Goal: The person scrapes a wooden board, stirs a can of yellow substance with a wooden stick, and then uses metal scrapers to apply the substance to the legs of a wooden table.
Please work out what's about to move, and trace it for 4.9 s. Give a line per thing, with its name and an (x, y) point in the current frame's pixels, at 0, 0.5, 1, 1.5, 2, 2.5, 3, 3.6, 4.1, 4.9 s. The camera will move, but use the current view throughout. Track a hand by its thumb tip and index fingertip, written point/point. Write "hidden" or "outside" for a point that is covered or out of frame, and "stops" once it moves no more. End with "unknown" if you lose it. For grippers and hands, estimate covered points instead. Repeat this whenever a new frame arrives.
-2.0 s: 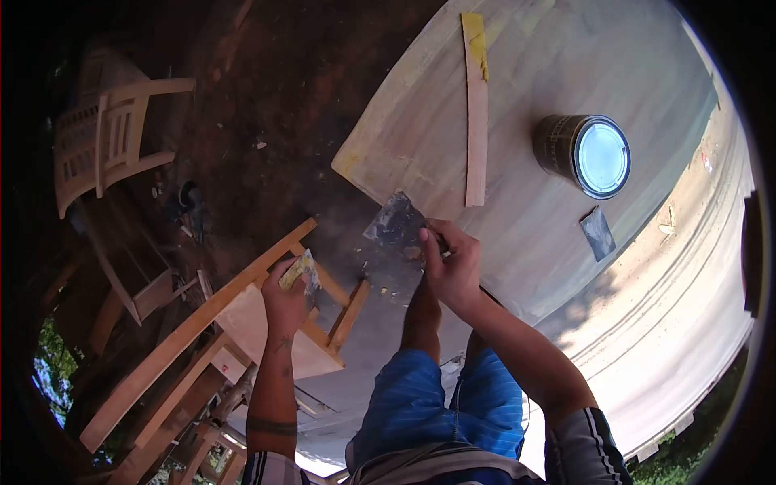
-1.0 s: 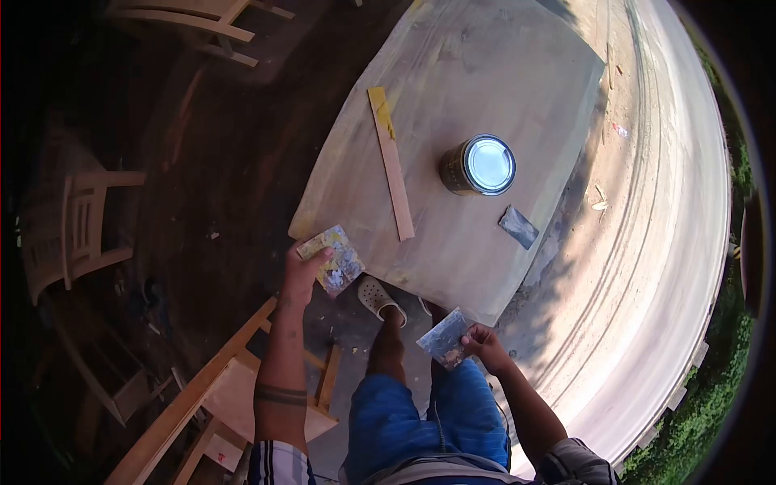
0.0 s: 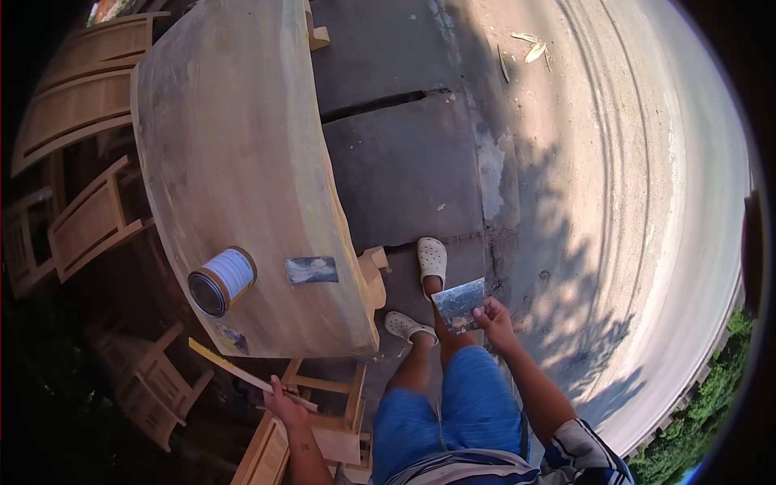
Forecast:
wooden stick with yellow tip: (249, 377) (319, 390) (397, 411) (392, 390) (358, 406) (300, 411) (279, 398) (252, 407) (196, 404) (226, 367)
dark metal scraper: (461, 304) (421, 374) (408, 429) (409, 401) (408, 422) (327, 435) (302, 426) (271, 435) (194, 423) (219, 402)
round metal can lid: (207, 292) (207, 292) (207, 292) (207, 292) (207, 292) (207, 292) (206, 291) (221, 327) (231, 312) (274, 323)
can of yellow putty: (223, 280) (223, 280) (223, 280) (223, 280) (223, 280) (223, 280) (219, 284) (229, 323) stops
left hand: (273, 377)/(275, 381) (356, 416)/(356, 407) (436, 439)/(423, 434) (404, 419)/(401, 411) (398, 440)/(397, 426) (327, 444)/(329, 441) (301, 432)/(301, 425) (273, 441)/(275, 439) (203, 428)/(199, 428) (227, 411)/(223, 397)
right hand: (475, 310)/(476, 311) (438, 373)/(434, 364) (408, 438)/(408, 434) (398, 410)/(403, 404) (366, 421)/(370, 420) (267, 384)/(253, 378) (223, 310)/(180, 295) (232, 346)/(194, 325) (212, 348)/(217, 287) (255, 353)/(264, 294)

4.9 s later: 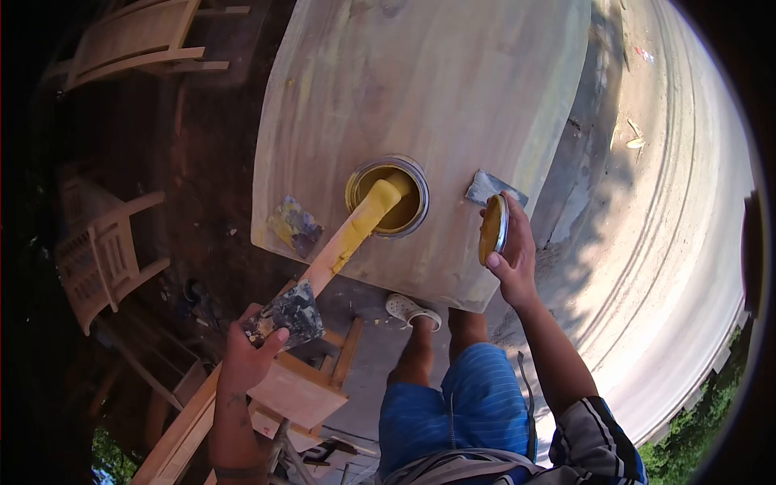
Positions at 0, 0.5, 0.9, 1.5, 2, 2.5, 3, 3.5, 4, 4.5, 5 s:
wooden stick with yellow tip: (327, 263) (352, 275) (355, 274) (372, 262) (369, 277) (352, 276) (313, 260) (291, 241) (307, 233) (313, 231) (304, 236)
dark metal scraper: (286, 319) (319, 336) (329, 339) (363, 334) (268, 271) (317, 138) stops
yellow-stained metal scraper: (295, 226) (295, 226) (295, 226) (295, 226) (295, 226) (295, 226) (294, 223) (323, 266) (387, 325) (411, 306) (408, 302)
round metal can lid: (493, 230) (475, 236) (478, 233) (463, 242) stops
left hand: (285, 337)/(278, 310) (319, 351)/(316, 330) (324, 352)/(321, 333) (348, 340)/(349, 318) (247, 268)/(252, 262) (335, 316)/(341, 288) (282, 294)/(291, 259) (252, 265)/(265, 233) (258, 269)/(270, 240) stops
right hand: (488, 257)/(506, 191) (457, 272)/(480, 196) (447, 276)/(485, 208) (393, 308)/(377, 298) (370, 300)/(359, 300) (350, 299)/(347, 297) (293, 248)/(320, 223) (327, 279)/(326, 273) (411, 347)/(409, 345) (432, 329)/(435, 321) (440, 329)/(429, 325)

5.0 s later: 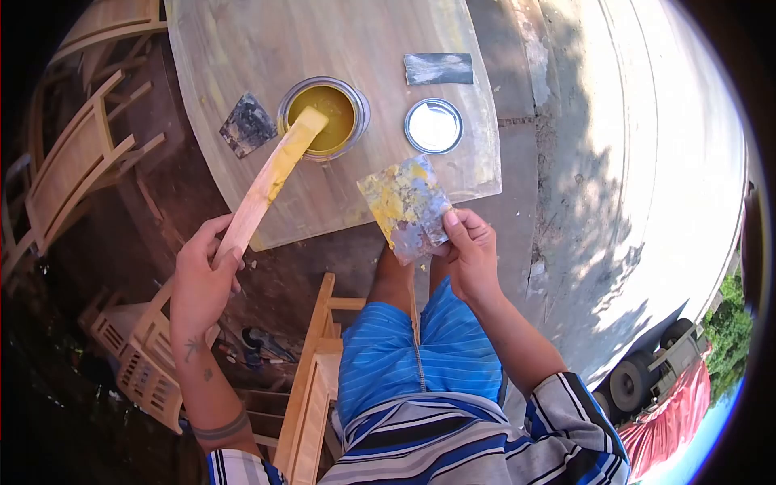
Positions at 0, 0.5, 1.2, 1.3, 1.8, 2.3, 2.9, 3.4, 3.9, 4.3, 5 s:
wooden stick with yellow tip: (261, 196) (258, 191) (260, 136) (269, 135) (268, 188) (247, 201) (251, 200) (240, 203) (228, 210) (223, 213) (246, 208)
yellow-stained metal scraper: (406, 207) (416, 194) (409, 199) (412, 203) (429, 180) (424, 146) (434, 151) (390, 88) (382, 77) (363, 68) (350, 128)
left hand: (236, 252)/(238, 222) (229, 248)/(231, 217) (238, 147)/(231, 140) (254, 145)/(251, 129) (235, 235)/(238, 233) (223, 253)/(217, 225) (220, 257)/(222, 235) (200, 276)/(197, 252) (188, 286)/(182, 259) (183, 291)/(176, 263) (192, 278)/(190, 247)
right hand: (450, 213)/(437, 217) (416, 225)/(445, 168) (430, 213)/(420, 197) (434, 213)/(423, 199) (454, 176)/(442, 161) (453, 137)/(443, 126) (455, 137)/(449, 126) (403, 71)/(401, 64) (394, 62)/(394, 52) (369, 51)/(369, 41) (367, 77)/(352, 96)

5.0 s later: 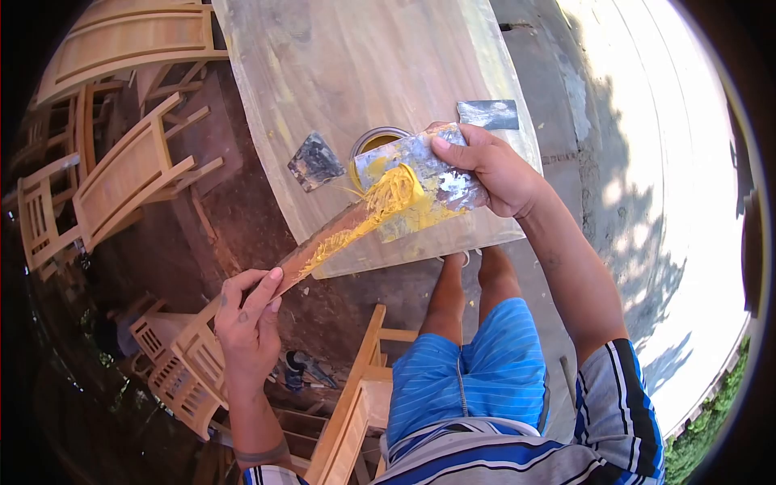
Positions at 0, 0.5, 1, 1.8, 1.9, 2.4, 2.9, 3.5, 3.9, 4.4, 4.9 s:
wooden stick with yellow tip: (327, 240) (323, 257) (289, 289) (398, 254) (402, 274) (323, 298) (291, 310) (270, 305) (227, 273) (321, 275) (286, 304)
yellow-stained metal scraper: (420, 179) (418, 213) (417, 227) (390, 229) (383, 228) (396, 261) (412, 263) (425, 251) (403, 243) (396, 252) (416, 243)
left hand: (272, 295)/(276, 269) (266, 290)/(281, 270) (217, 336)/(227, 312) (325, 307)/(329, 280) (326, 298)/(336, 278) (276, 313)/(285, 303) (243, 335)/(254, 321) (223, 336)/(241, 320) (243, 340)/(242, 310) (283, 312)/(290, 287) (241, 335)/(249, 313)
right hand: (433, 136)/(419, 149) (435, 152)/(412, 171) (435, 168)/(407, 179) (437, 174)/(393, 185) (417, 176)/(381, 189) (419, 202)/(387, 209) (436, 199)/(405, 217) (449, 197)/(421, 209) (427, 188)/(400, 202) (419, 191)/(391, 205) (436, 184)/(410, 196)

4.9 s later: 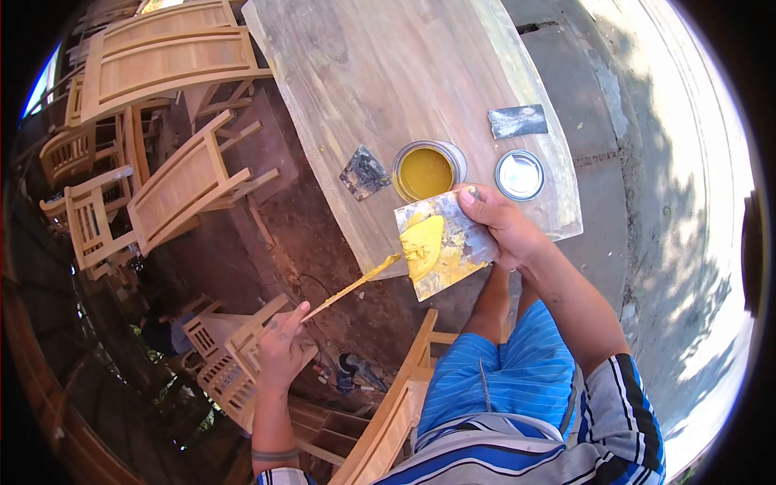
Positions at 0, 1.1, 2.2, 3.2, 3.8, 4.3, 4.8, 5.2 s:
wooden stick with yellow tip: (336, 297) (340, 298) (359, 298) (336, 314) (315, 317) (302, 322) (325, 291) (372, 289)
yellow-stained metal scraper: (445, 242) (443, 252) (435, 259) (448, 258) (448, 259) (446, 263) (456, 246) (436, 261)
left hand: (294, 323)/(302, 304) (305, 318)/(303, 303) (319, 309)/(330, 289) (315, 331)/(316, 309) (276, 340)/(282, 304) (266, 344)/(277, 305) (309, 328)/(316, 330) (349, 304)/(352, 282)
right hand: (460, 191)/(440, 202) (457, 202)/(436, 216) (452, 207)/(431, 218) (464, 208)/(440, 220) (467, 213)/(447, 224) (465, 221)/(454, 236) (481, 202)/(458, 213) (455, 214)/(433, 227)

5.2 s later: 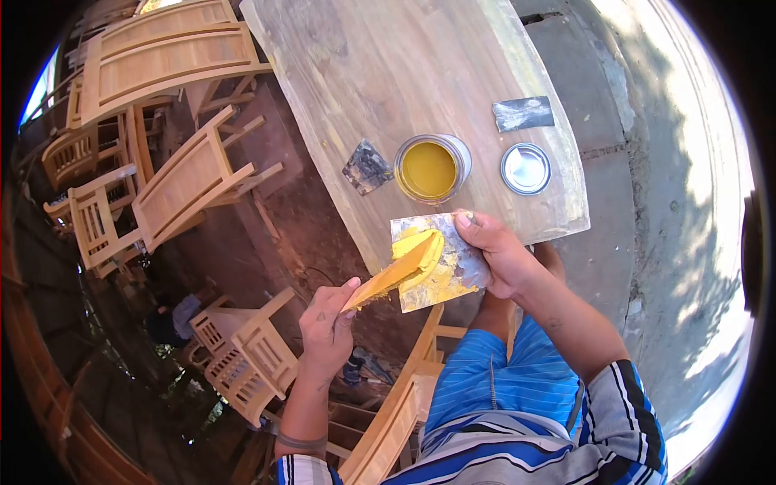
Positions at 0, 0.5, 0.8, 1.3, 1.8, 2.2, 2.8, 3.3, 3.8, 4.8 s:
wooden stick with yellow tip: (373, 287) (348, 305) (328, 277) (346, 260) (357, 277) (323, 266) (552, 162) (428, 138) (430, 128) (425, 102)
yellow-stained metal scraper: (439, 259) (441, 266) (438, 255) (433, 251) (438, 254) (474, 238) (616, 279) (606, 260) (601, 242) (615, 216)
round metal can lid: (525, 169) (525, 169) (525, 169) (525, 169) (525, 169) (525, 169) (530, 155) (440, 158) (438, 160) (440, 152)
left hand: (351, 303)/(354, 281) (323, 313)/(327, 291) (332, 303)/(345, 289) (345, 297)/(360, 282) (354, 302)/(339, 273) (349, 288)/(339, 276) (550, 182)/(531, 165) (460, 181)/(414, 156) (467, 184)/(396, 143) (471, 171)/(403, 113)
right hand: (458, 212)/(436, 224) (458, 219)/(442, 232) (459, 212)/(445, 227) (456, 210)/(436, 221) (458, 208)/(439, 220) (504, 209)/(493, 225) (650, 282)/(637, 282) (641, 257)/(625, 259) (638, 232)/(621, 236) (651, 205)/(635, 210)

